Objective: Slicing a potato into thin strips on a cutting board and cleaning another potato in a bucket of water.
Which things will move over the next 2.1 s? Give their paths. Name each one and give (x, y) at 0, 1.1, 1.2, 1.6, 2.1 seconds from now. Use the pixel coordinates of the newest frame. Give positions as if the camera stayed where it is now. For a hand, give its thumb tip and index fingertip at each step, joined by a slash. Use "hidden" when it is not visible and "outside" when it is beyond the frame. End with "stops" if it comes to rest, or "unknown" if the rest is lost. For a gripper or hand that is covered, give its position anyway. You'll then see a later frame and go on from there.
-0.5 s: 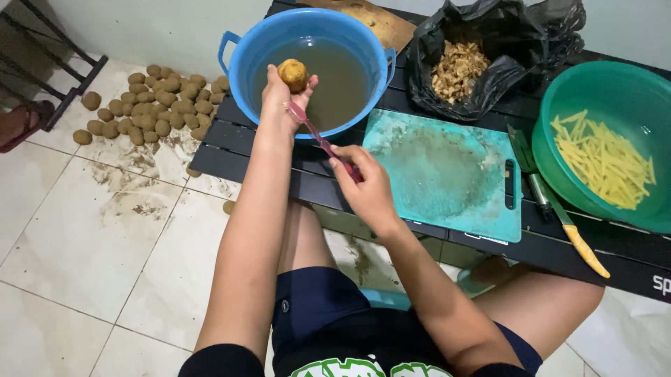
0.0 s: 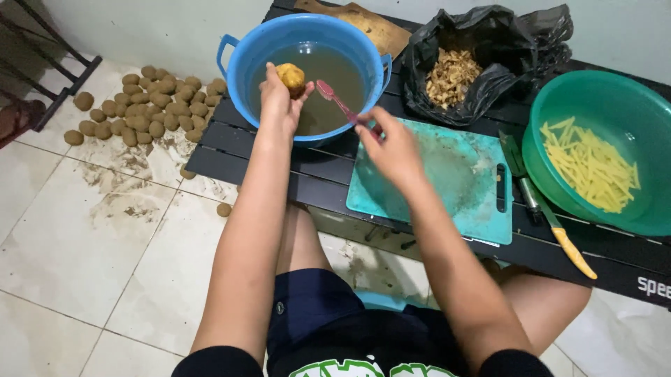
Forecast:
yellow potato: (290, 78) (299, 75) (302, 75) (311, 73) (332, 83)
pink toothbrush: (349, 111) (338, 101) (334, 102) (341, 89) (359, 95)
left hand: (268, 65)/(274, 75) (282, 60)/(296, 65) (286, 60)/(299, 64) (316, 64)/(310, 55) (349, 97)/(338, 69)
right hand: (359, 129)/(359, 124) (349, 127)/(346, 117) (340, 125)/(338, 118) (351, 114)/(349, 108) (365, 116)/(362, 115)

